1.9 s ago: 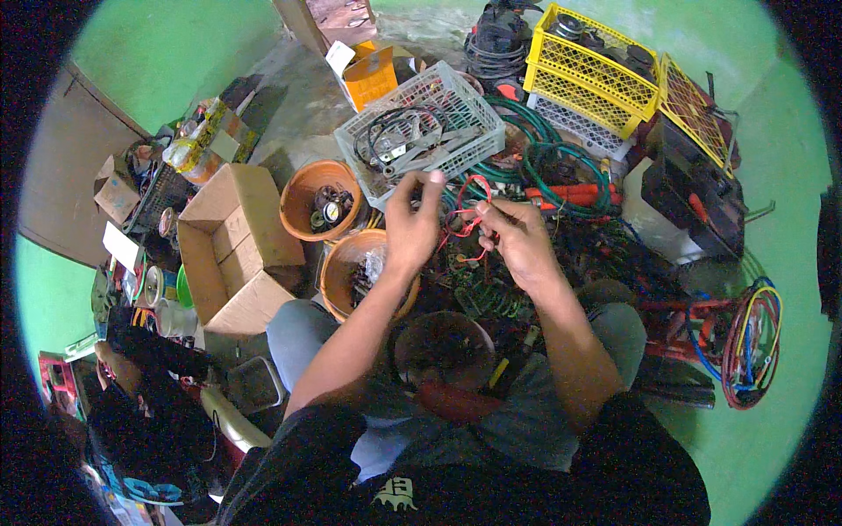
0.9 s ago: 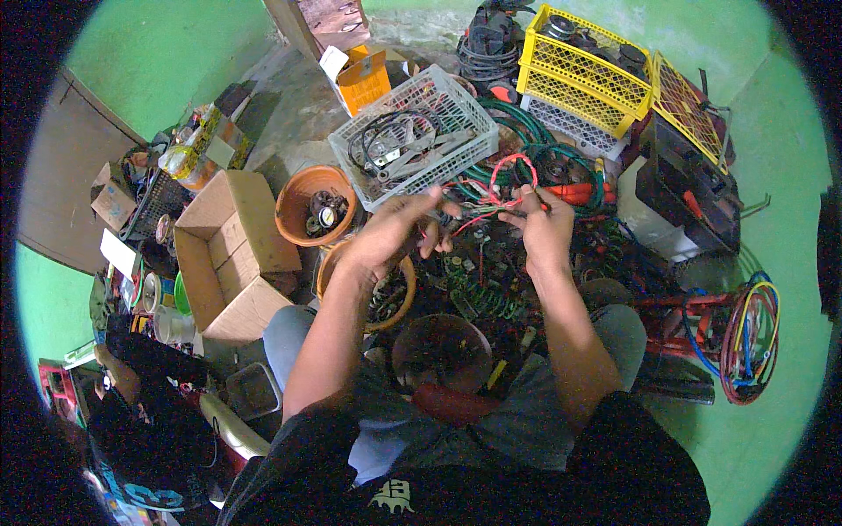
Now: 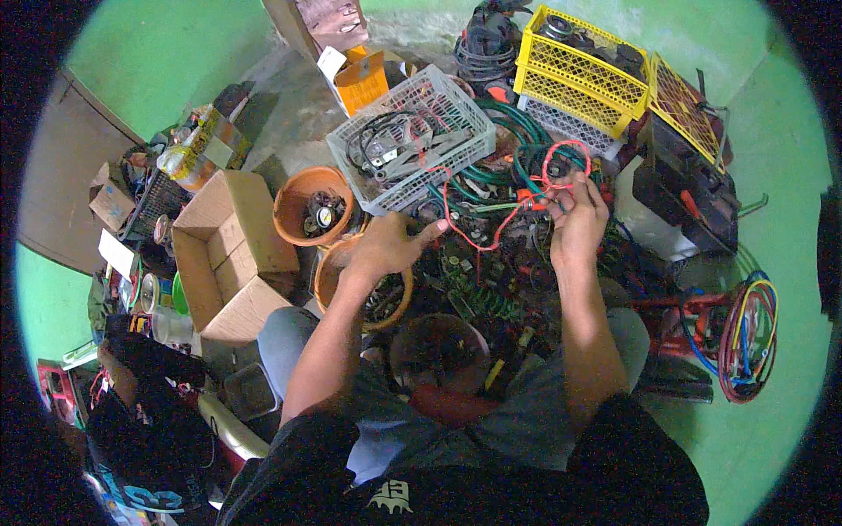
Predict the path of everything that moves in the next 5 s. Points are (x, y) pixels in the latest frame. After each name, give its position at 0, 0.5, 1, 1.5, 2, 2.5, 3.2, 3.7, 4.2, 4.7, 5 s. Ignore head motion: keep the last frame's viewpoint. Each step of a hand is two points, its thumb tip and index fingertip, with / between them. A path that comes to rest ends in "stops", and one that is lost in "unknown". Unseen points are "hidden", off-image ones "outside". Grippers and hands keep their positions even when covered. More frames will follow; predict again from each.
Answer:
thin red wire: (550, 181) (516, 198) (476, 241) (439, 213) (438, 215) (448, 226) (471, 195) (491, 183) (514, 182) (555, 183) (511, 197)
left hand: (441, 220)/(417, 226) (403, 182)/(413, 176) (463, 210)/(463, 206) (413, 177)/(410, 191) (414, 178)/(421, 199) (434, 189)/(439, 210) (452, 203)/(451, 207) (415, 179)/(451, 213) (406, 170)/(415, 208) (374, 175)/(387, 186) (444, 201)/(433, 196)
right hand: (580, 174)/(566, 178) (529, 178)/(515, 190) (472, 219)/(469, 221) (484, 224)/(476, 216) (479, 216)/(476, 212) (459, 218)/(444, 220) (480, 188)/(471, 196) (504, 185)/(496, 184) (534, 184)/(525, 183) (572, 184)/(563, 183) (530, 186)/(520, 190)

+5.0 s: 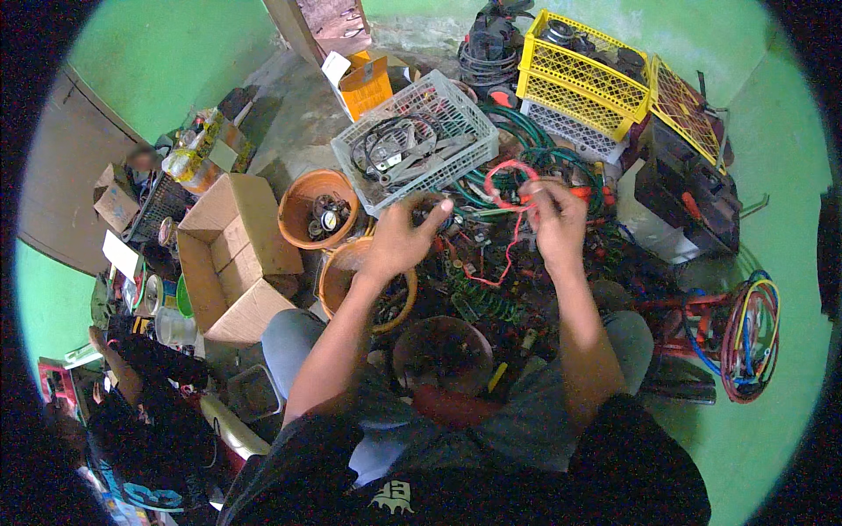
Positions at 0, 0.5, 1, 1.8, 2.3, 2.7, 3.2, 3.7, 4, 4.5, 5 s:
thin red wire: (514, 200) (449, 231) (425, 204) (445, 215) (466, 226) (492, 204) (502, 199) (537, 209) (524, 195) (529, 193) (510, 200)
left hand: (448, 203)/(438, 198) (442, 192)/(437, 204) (403, 170)/(402, 190) (434, 187)/(433, 206) (464, 214)/(457, 201) (463, 210)/(451, 219) (444, 194)/(443, 221) (326, 185)/(354, 191) (437, 196)/(433, 208) (433, 187)/(442, 213) (450, 201)/(440, 189)
right hand: (533, 188)/(524, 192) (466, 241)/(459, 251) (493, 208)/(492, 206) (465, 209)/(452, 223) (470, 210)/(463, 216) (492, 197)/(484, 198) (510, 195)/(506, 193) (560, 191)/(554, 190) (540, 189)/(534, 189) (550, 183)/(541, 185) (524, 190)/(513, 197)

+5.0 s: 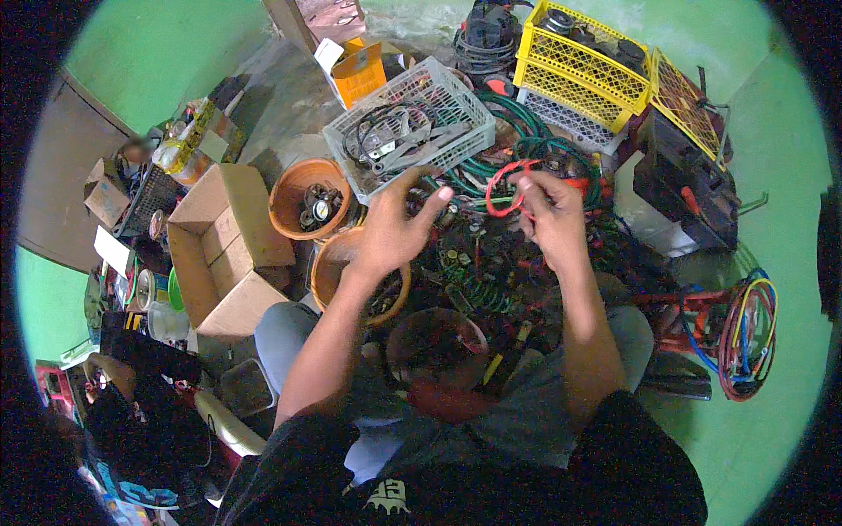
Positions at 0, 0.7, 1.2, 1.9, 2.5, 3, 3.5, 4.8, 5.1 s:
thin red wire: (509, 191) (436, 197) (445, 210) (477, 178) (531, 179) (529, 180) (554, 176) (584, 216) (486, 270)
left hand: (447, 191)/(436, 178) (402, 160)/(416, 188) (428, 175)/(439, 194) (457, 197)/(445, 207) (362, 147)/(417, 179) (316, 145)/(354, 166) (315, 140)/(335, 180) (478, 226)/(460, 201) (503, 273)/(498, 244)
right hand: (524, 180)/(512, 187) (497, 206)/(495, 200) (446, 217)/(443, 214) (476, 188)/(467, 195) (538, 186)/(533, 184) (562, 190)/(559, 186) (584, 194)/(579, 186) (600, 214)/(591, 213) (504, 269)/(502, 265)

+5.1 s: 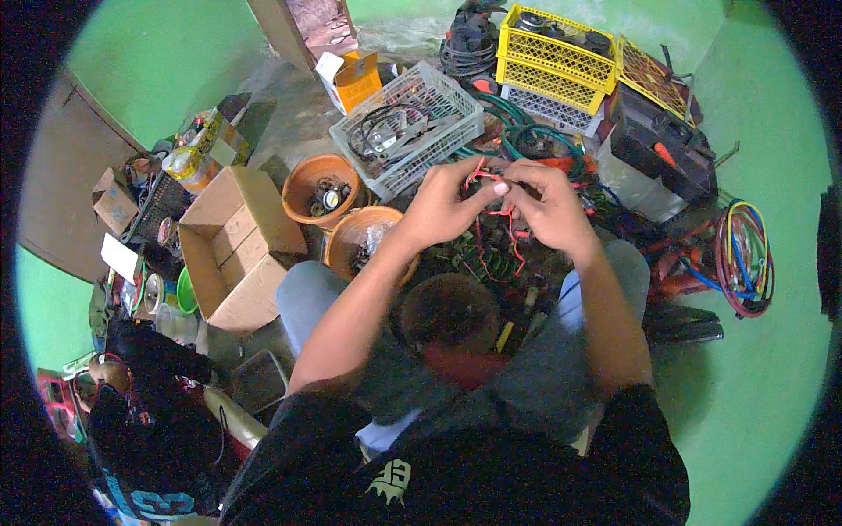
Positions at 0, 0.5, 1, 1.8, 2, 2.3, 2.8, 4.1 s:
thin red wire: (489, 191) (438, 233) (472, 254) (487, 274) (508, 261) (507, 257) (528, 251) (551, 261)
left hand: (503, 185)/(496, 168) (412, 203)/(424, 227) (457, 229)/(466, 246) (473, 260)/(457, 254) (507, 289)/(493, 269) (509, 303)/(499, 296) (500, 286)/(492, 298) (324, 212)/(344, 213)
right hand: (504, 187)/(502, 188) (496, 247)/(491, 244) (527, 274)/(526, 266) (499, 278)/(492, 276) (515, 267)/(507, 263) (519, 262)/(511, 259) (536, 246)/(523, 248) (571, 247)/(564, 247)

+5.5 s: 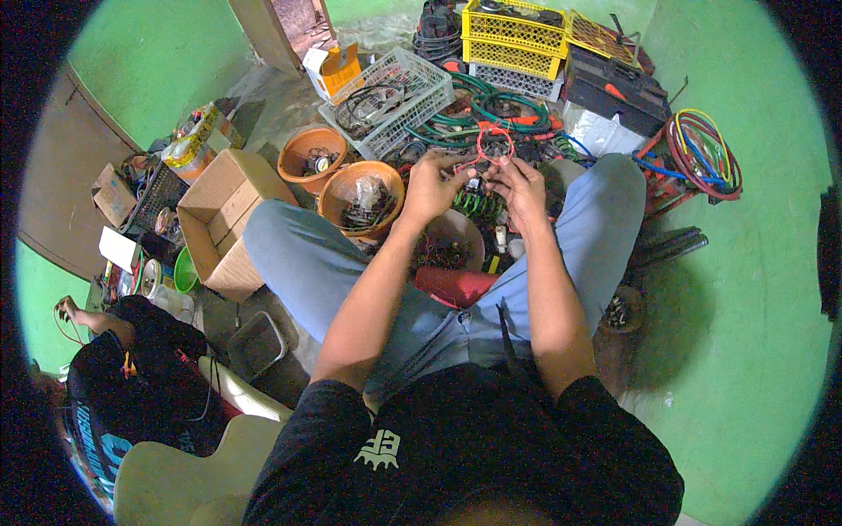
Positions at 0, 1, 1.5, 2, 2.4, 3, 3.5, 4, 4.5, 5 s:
thin red wire: (493, 146) (467, 153) (478, 160) (476, 169) (479, 174) (478, 180) (466, 180) (482, 173) (472, 179) (475, 172)
left hand: (469, 170)/(463, 163) (463, 164)/(463, 172) (469, 175)/(463, 180) (462, 179)/(456, 179) (468, 176)/(463, 176) (463, 168)/(455, 174) (455, 163)/(447, 171) (459, 160)/(453, 169) (463, 171)/(454, 171) (452, 158)/(443, 169)
right hand: (501, 159)/(494, 161) (479, 169)/(482, 167) (479, 173)/(482, 170) (474, 178)/(475, 174) (493, 170)/(488, 167) (500, 166)/(498, 174) (487, 169)/(484, 166) (547, 151)/(534, 147) (477, 187)/(473, 158) (532, 160)/(531, 161)

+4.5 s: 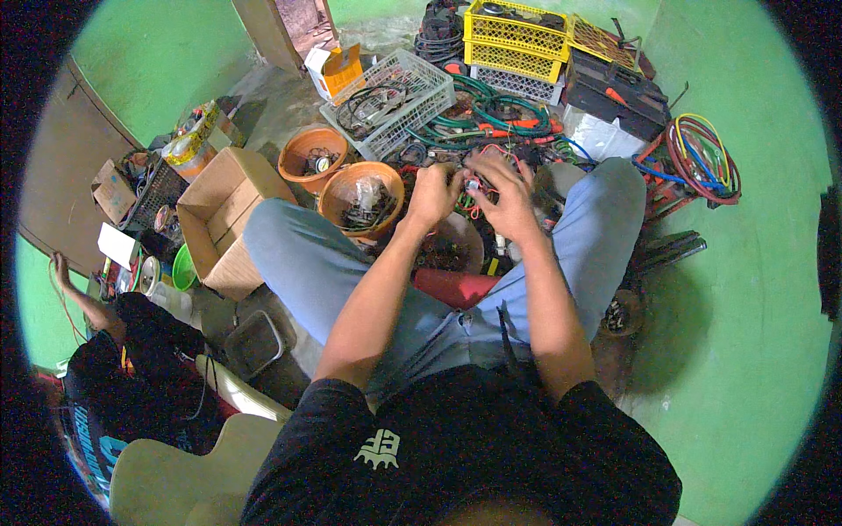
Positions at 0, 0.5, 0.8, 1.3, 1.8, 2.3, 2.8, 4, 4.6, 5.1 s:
thin red wire: (474, 181) (477, 174) (456, 180) (462, 179) (425, 152) (440, 167) (449, 172) (475, 171) (478, 170) (490, 175)
left hand: (465, 173)/(456, 173) (454, 160)/(446, 171) (451, 162)/(443, 168) (450, 155)/(444, 164) (379, 138)/(382, 154) (419, 142)/(416, 159) (428, 143)/(435, 161) (474, 174)/(456, 177) (464, 183)/(456, 182) (418, 132)/(430, 154)
right hand: (478, 189)/(475, 160) (534, 163)/(533, 164) (508, 181)/(514, 144) (487, 174)/(489, 168) (537, 176)/(532, 180) (477, 176)/(487, 151) (492, 172)/(492, 171) (476, 182)/(468, 183) (483, 175)/(473, 179) (512, 173)/(505, 175)

